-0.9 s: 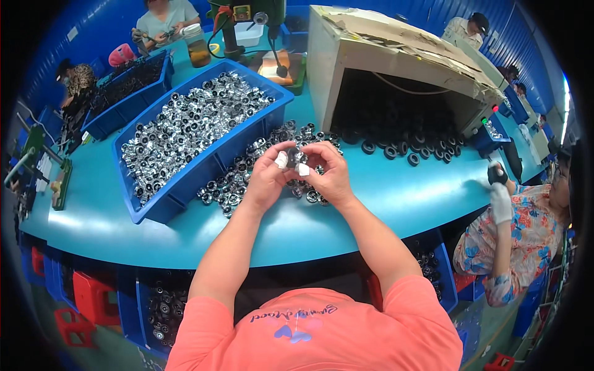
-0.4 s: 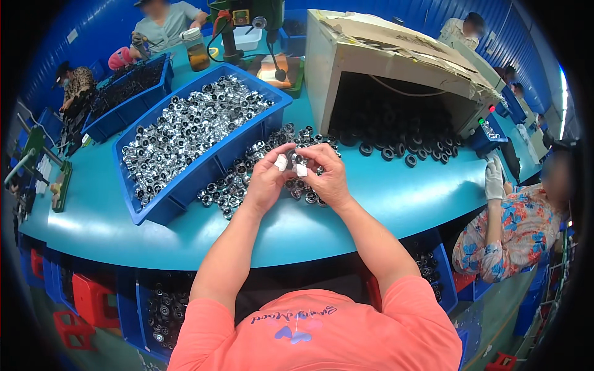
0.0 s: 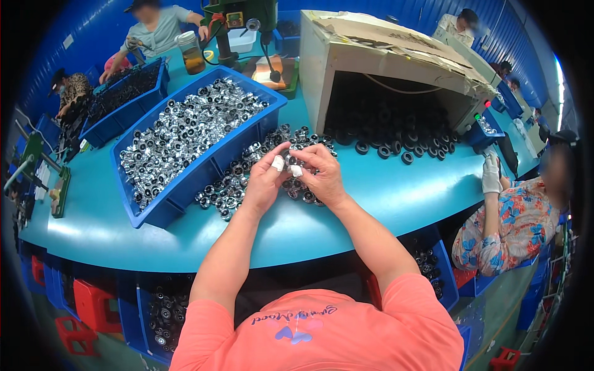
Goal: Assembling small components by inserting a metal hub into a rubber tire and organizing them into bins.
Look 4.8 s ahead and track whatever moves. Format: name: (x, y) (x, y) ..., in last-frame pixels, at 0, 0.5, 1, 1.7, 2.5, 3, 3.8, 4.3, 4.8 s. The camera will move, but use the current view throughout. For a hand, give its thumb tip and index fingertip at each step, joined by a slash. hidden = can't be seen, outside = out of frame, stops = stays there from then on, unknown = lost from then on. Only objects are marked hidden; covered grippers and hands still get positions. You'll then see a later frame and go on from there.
left hand: (283, 159)/(289, 145) (283, 161)/(287, 149) (286, 166)/(290, 153) (286, 165)/(289, 149) (288, 166)/(289, 145) (291, 172)/(292, 149) (283, 172)/(283, 150) (286, 168)/(286, 149) (286, 166)/(285, 147)
right hand: (296, 170)/(294, 153) (296, 163)/(290, 151) (293, 165)/(287, 157) (294, 162)/(289, 154) (289, 163)/(285, 157) (290, 162)/(288, 156) (283, 164)/(280, 157) (279, 159)/(278, 156) (279, 152)/(281, 152)

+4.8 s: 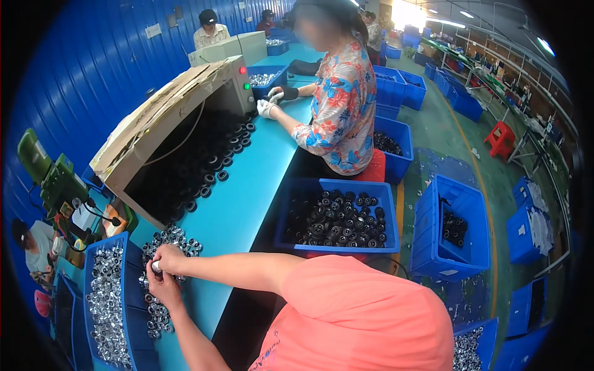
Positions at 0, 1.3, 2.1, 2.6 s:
left hand: (164, 269)/(152, 260) (167, 272)/(154, 261) (166, 274)/(153, 262) (150, 271)/(146, 263)

